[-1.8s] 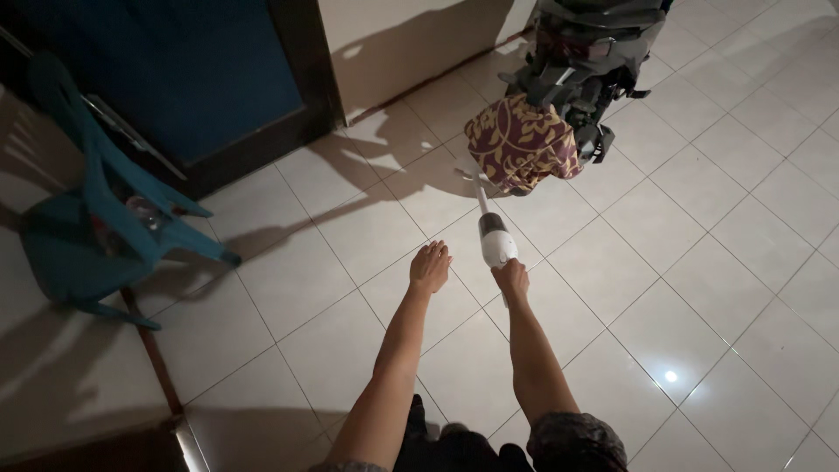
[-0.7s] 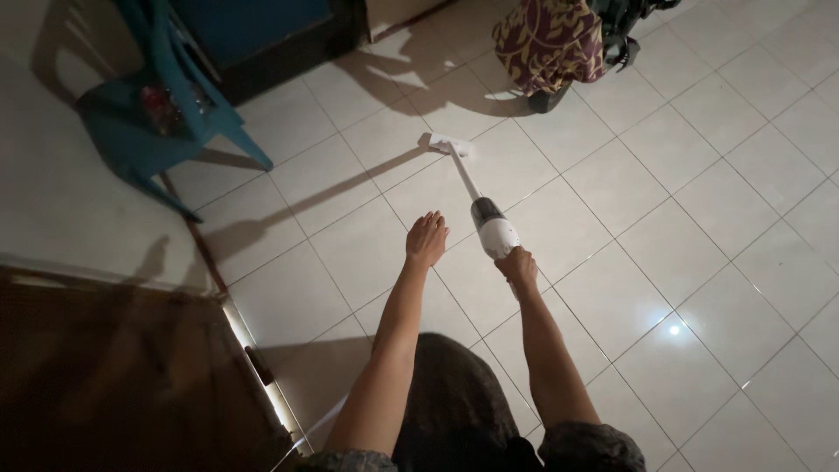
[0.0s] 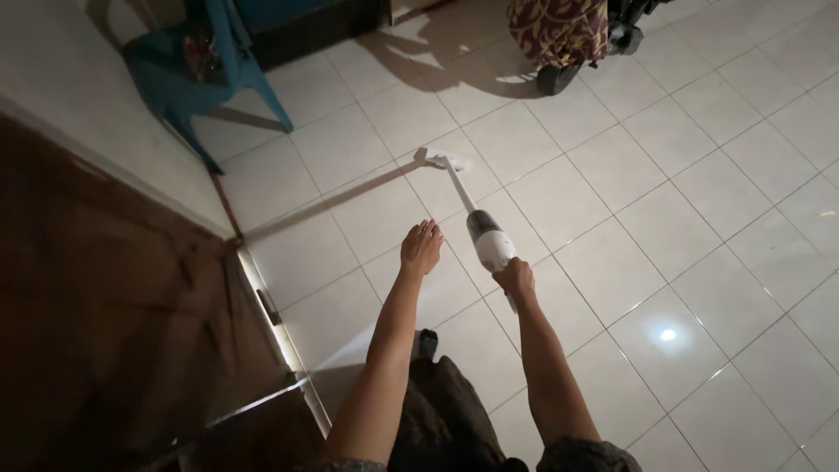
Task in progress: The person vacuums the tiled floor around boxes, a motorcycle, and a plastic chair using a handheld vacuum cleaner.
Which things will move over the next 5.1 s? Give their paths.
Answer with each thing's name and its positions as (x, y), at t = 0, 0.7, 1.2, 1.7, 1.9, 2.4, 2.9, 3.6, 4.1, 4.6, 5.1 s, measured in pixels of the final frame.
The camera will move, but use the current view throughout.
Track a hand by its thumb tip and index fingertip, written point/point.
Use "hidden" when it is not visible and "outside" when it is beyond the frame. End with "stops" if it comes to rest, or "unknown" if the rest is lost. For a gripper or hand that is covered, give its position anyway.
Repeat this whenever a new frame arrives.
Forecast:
white handheld stick vacuum cleaner: (481, 224) (468, 235) (462, 205) (457, 159) (455, 140) (456, 126) (434, 153) (436, 192) (431, 184) (423, 143) (414, 101)
left hand: (442, 237)/(435, 225) (441, 245)/(432, 234) (433, 214)/(424, 203) (427, 171)/(419, 163) (422, 156)/(414, 149) (416, 153)/(407, 147) (405, 172)/(396, 165) (405, 206)/(395, 196) (400, 197)/(391, 187) (391, 155)/(383, 151) (382, 122)/(375, 119)
right hand: (498, 273)/(507, 271) (491, 285)/(503, 279) (479, 251)/(489, 249) (470, 202)/(480, 203) (467, 182)/(476, 185) (466, 166)/(475, 165) (448, 198)/(459, 196) (464, 239)/(473, 229) (453, 230)/(464, 226) (442, 185)/(451, 186) (428, 140)/(438, 142)

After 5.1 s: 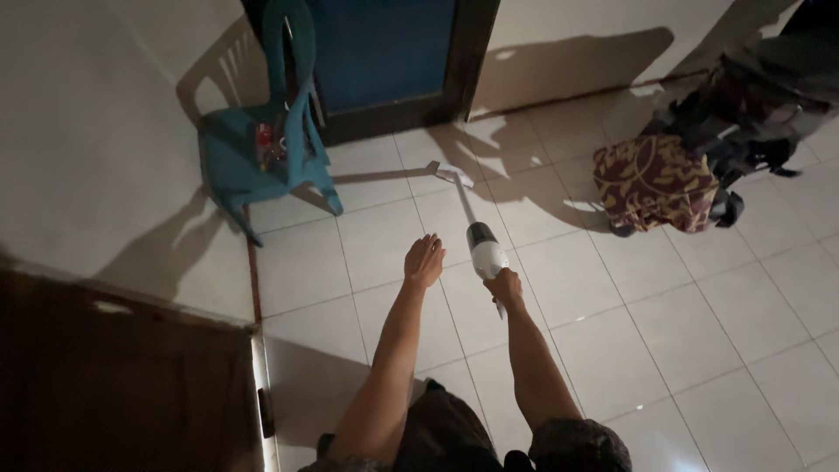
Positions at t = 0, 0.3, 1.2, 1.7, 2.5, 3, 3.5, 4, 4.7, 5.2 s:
white handheld stick vacuum cleaner: (480, 235) (480, 214) (444, 265) (442, 251) (430, 182) (423, 176) (413, 191) (416, 214) (427, 182) (448, 166)
left hand: (443, 252)/(437, 245) (442, 238)/(436, 231) (418, 267)/(410, 255) (421, 261)/(414, 250) (414, 188)/(407, 178) (397, 187)/(392, 175) (392, 201)/(387, 188) (397, 224)/(393, 210) (410, 188)/(408, 175) (418, 175)/(416, 166)
right hand: (486, 279)/(495, 281) (483, 255)/(492, 260) (466, 319)/(475, 315) (457, 300)/(467, 299) (434, 222)/(443, 226) (422, 217)/(432, 219) (422, 236)/(432, 236) (434, 259)/(443, 259) (434, 223)/(442, 221) (441, 206)/(451, 206)

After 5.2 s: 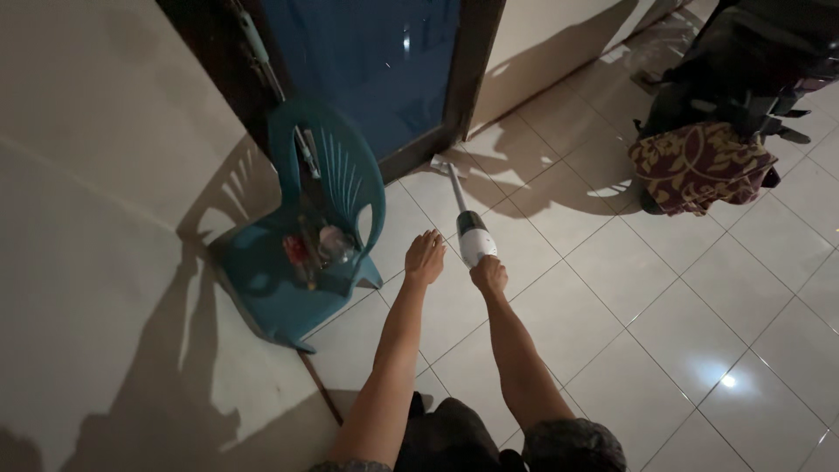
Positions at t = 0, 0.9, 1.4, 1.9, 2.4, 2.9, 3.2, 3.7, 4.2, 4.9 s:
white handheld stick vacuum cleaner: (469, 223) (494, 260) (489, 225) (502, 190) (514, 175) (540, 153) (551, 162) (537, 201) (524, 225) (534, 225)
left hand: (445, 248)/(438, 236) (470, 278)/(464, 263) (467, 238)/(464, 225) (476, 202)/(473, 188) (492, 188)/(490, 175) (508, 172)/(505, 163) (511, 178)/(508, 167) (518, 209)/(516, 197) (507, 230)/(507, 215) (512, 228)/(513, 214)
right hand: (476, 269)/(485, 263) (499, 309)/(506, 308) (484, 271)/(491, 272) (488, 230)/(496, 234) (499, 213)/(508, 218) (527, 178)/(530, 194) (537, 189)/(540, 207) (527, 233)/(529, 249) (515, 257)/(519, 274) (522, 254)/(522, 273)

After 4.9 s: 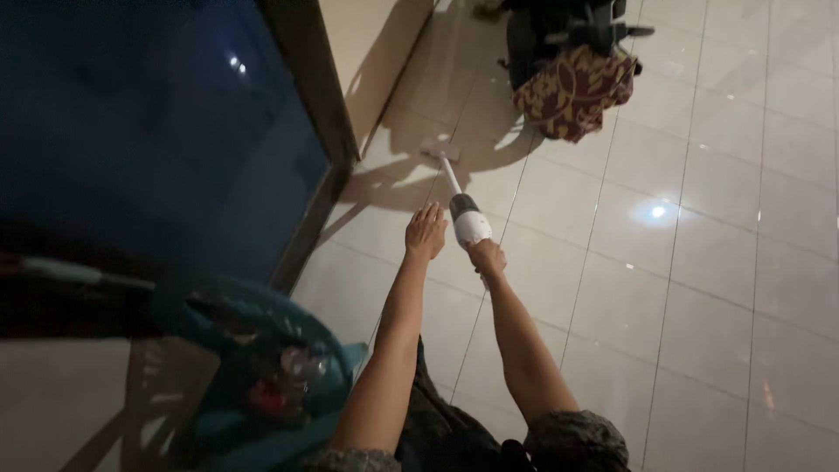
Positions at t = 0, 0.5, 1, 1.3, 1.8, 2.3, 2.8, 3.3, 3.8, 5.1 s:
white handheld stick vacuum cleaner: (463, 207) (474, 170) (488, 126) (492, 112) (502, 81) (498, 88) (490, 111) (490, 103) (499, 66) (475, 133)
left hand: (446, 222)/(440, 207) (456, 181)/(449, 167) (469, 136)/(460, 123) (471, 127)/(463, 115) (469, 102)/(462, 92) (467, 103)/(459, 93) (467, 117)/(460, 106) (468, 114)/(460, 103) (461, 96)/(455, 87) (462, 136)/(455, 124)
right hand: (467, 240)/(475, 255) (474, 202)/(482, 220) (485, 157)/(494, 166) (492, 149)/(499, 153) (500, 117)/(509, 121) (498, 124)/(508, 128) (500, 149)/(508, 152) (495, 141)/(507, 142) (497, 102)/(508, 105) (490, 175)/(502, 172)

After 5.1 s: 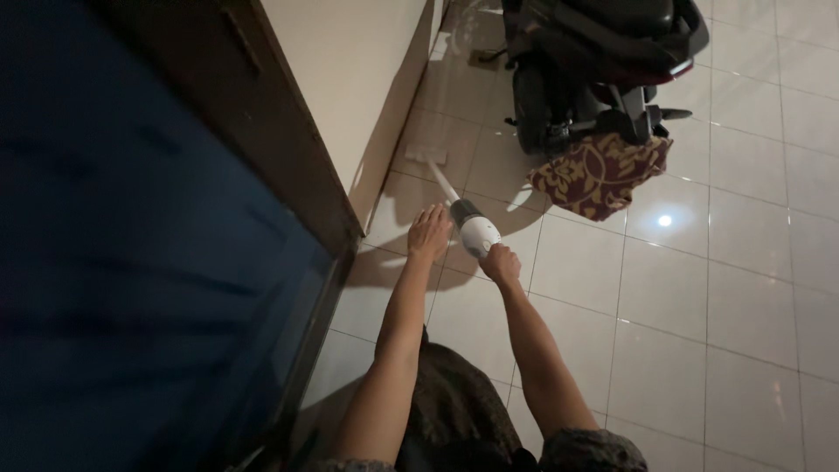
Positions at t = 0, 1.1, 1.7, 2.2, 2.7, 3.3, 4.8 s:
white handheld stick vacuum cleaner: (465, 212) (514, 173) (534, 187) (552, 230) (566, 249) (632, 322) (763, 418)
left hand: (450, 224)/(442, 207) (500, 200)/(496, 187) (513, 208)/(510, 194) (529, 231)/(529, 215) (553, 239)/(553, 223) (618, 299)/(625, 287) (746, 402)/(755, 399)
right hand: (481, 259)/(495, 255) (518, 219)/(528, 217) (535, 236)/(544, 235) (551, 277)/(559, 278) (568, 298)/(578, 302) (605, 369)/(617, 377) (705, 431)/(714, 447)

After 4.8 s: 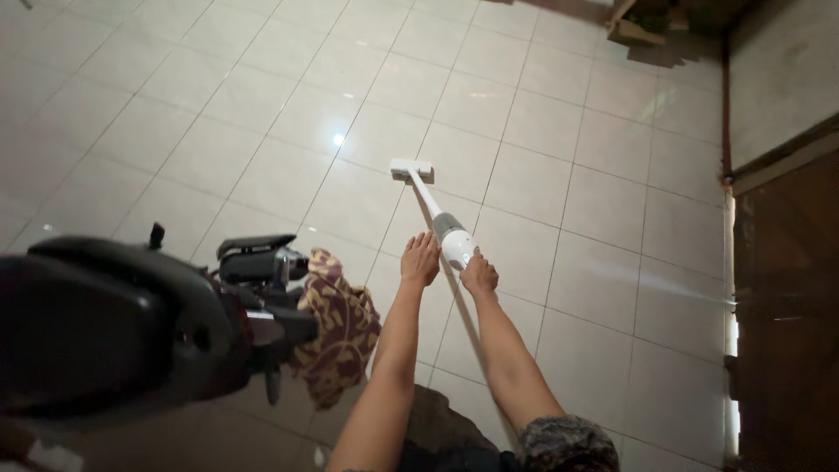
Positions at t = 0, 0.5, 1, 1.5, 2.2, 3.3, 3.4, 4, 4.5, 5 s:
white handheld stick vacuum cleaner: (446, 227) (444, 222) (511, 325) (512, 317) (509, 299) (560, 389) (565, 393) (558, 337) (557, 313) (553, 338)
left hand: (439, 248)/(433, 235) (424, 233)/(420, 221) (478, 318)/(479, 303) (480, 315)/(481, 299) (478, 309)/(479, 295) (525, 377)/(530, 361) (530, 380)/(534, 363) (533, 337)/(535, 322) (520, 318)/(520, 305) (512, 328)/(513, 314)
right hand: (467, 270)/(476, 260) (458, 267)/(470, 258) (514, 385)/(523, 382) (518, 377)/(528, 375) (493, 338)/(510, 348) (549, 437)/(577, 443) (552, 441)/(573, 453) (543, 382)/(555, 391) (538, 354)/(553, 361) (536, 389)/(549, 397)

